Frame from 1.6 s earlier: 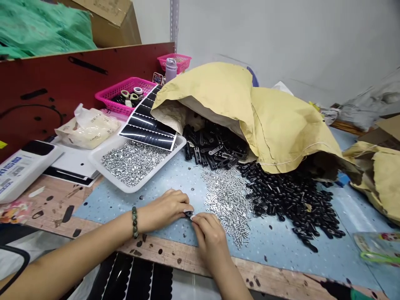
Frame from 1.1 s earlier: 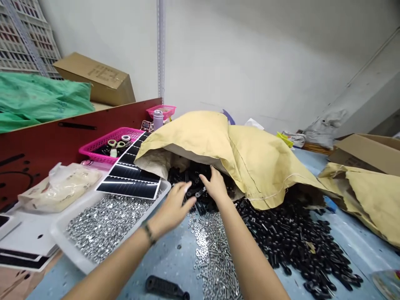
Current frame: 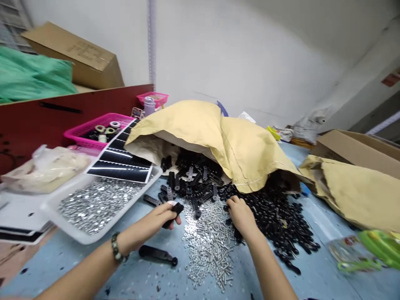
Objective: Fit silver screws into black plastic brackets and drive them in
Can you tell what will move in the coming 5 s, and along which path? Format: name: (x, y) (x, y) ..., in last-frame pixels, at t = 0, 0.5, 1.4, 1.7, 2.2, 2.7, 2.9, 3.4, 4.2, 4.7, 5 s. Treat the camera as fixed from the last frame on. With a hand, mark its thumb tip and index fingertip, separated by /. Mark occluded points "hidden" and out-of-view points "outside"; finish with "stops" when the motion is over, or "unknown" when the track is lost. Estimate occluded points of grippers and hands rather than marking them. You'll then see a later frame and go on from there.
black plastic bracket: (173, 214) (151, 230) (169, 234) (170, 234) (162, 241) stops
black plastic bracket: hidden hidden hidden hidden (180, 214) (172, 202) (180, 206) (177, 211) (175, 217) (172, 221) (165, 232)
left hand: (176, 212)/(180, 219) (169, 231)/(170, 228) (174, 234)/(179, 234) (172, 234)/(178, 237) (187, 206)/(187, 212) (180, 207)/(180, 208) (183, 210)/(186, 212) (184, 217)/(184, 216) (176, 217)/(181, 220) (175, 222)/(180, 227) (167, 232)/(178, 224)
right hand: (231, 206)/(226, 208) (173, 225)/(174, 221) (186, 242)/(184, 233) (183, 242)/(178, 238) (198, 222)/(195, 214) (218, 197)/(214, 192) (194, 210)/(191, 207) (189, 214)/(187, 216) (192, 226)/(191, 222) (185, 233)/(179, 230) (199, 198)/(200, 190)

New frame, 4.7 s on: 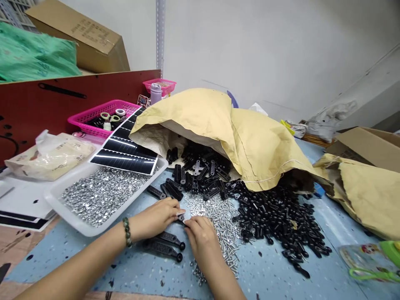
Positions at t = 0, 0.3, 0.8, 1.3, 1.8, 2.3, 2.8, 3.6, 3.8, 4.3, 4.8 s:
black plastic bracket: (179, 217) (171, 230) (173, 235) stops
black plastic bracket: hidden hidden (189, 195) (188, 202) (181, 210) (184, 223) (180, 221) (177, 228) stops
black plastic bracket: hidden hidden hidden hidden hidden hidden hidden (201, 193) (203, 194) (201, 203) (172, 205)
left hand: (181, 217)/(186, 223) (173, 227)/(184, 220) (193, 187)/(193, 196) (194, 210)/(199, 203) (186, 217)/(189, 212) (185, 221)/(189, 224) (179, 220)/(181, 226) (197, 196)/(197, 198) (201, 199)/(204, 193) (197, 207)/(196, 208) (179, 207)/(177, 210)
right hand: (191, 229)/(185, 225) (207, 194)/(208, 186) (232, 193)/(228, 191) (197, 210)/(196, 205) (194, 218)/(190, 214) (194, 231)/(192, 232) (191, 220)/(192, 217) (237, 191)/(231, 191) (228, 196)/(227, 190) (203, 206)/(205, 202) (186, 219)/(190, 216)

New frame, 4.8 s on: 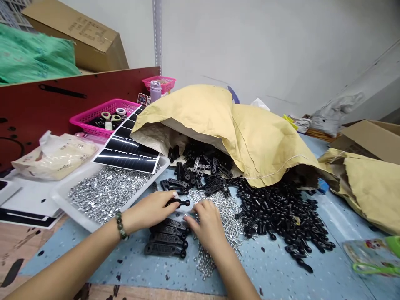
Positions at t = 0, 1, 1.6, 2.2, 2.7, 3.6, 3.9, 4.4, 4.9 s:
black plastic bracket: (174, 202) (174, 215) stops
left hand: (181, 203)/(180, 207) (219, 214)/(221, 211) (196, 196)/(199, 201) (177, 220)/(178, 223) (182, 223)/(179, 232) (226, 207)/(225, 211) (195, 200)/(196, 205) (165, 222)/(168, 229) (162, 235)/(166, 236)
right hand: (189, 215)/(192, 212) (228, 218)/(225, 217) (211, 217)/(209, 217) (185, 217)/(180, 222) (223, 211)/(221, 208) (236, 224)/(232, 221) (193, 232)/(190, 233) (178, 233)/(172, 233) (182, 240)/(174, 242)

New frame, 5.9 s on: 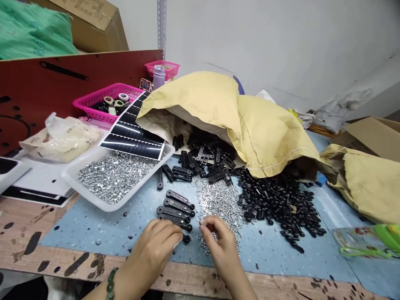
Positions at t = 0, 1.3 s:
left hand: (175, 236)/(184, 235) (177, 235)/(181, 196)
right hand: (202, 226)/(200, 229) (292, 238)/(299, 221)

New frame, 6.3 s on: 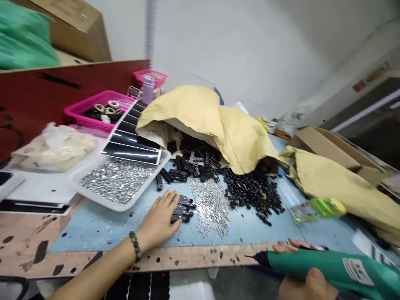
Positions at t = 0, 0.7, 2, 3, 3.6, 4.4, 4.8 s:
sheet of black stickers: (144, 286) (144, 286) outside (165, 290) stops
black plastic bracket: (179, 218) (179, 218) (179, 218) (176, 220) (171, 219) (172, 219) (171, 216)
left hand: (180, 216)/(181, 193) outside/(185, 287) unknown

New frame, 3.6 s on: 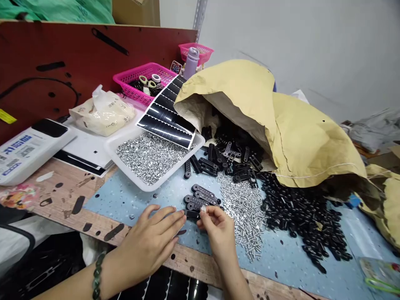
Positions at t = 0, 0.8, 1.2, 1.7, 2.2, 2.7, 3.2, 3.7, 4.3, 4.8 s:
sheet of black stickers: (172, 286) (172, 286) (172, 286) (172, 286) (172, 286) (172, 286) (172, 286) outside outside outside
left hand: (174, 234)/(191, 220) (179, 230)/(192, 215) (175, 240)/(195, 225) (181, 220)/(191, 193) (179, 220)/(198, 208) (188, 220)/(200, 207) (179, 251)/(195, 255) (150, 296)/(147, 257) outside outside
right hand: (199, 209)/(200, 212) (200, 211)/(200, 213) (196, 230)/(197, 217) (209, 223)/(204, 217) (204, 205)/(202, 209) (207, 209)/(218, 205) (236, 260)/(233, 287) outside outside outside/(220, 297)

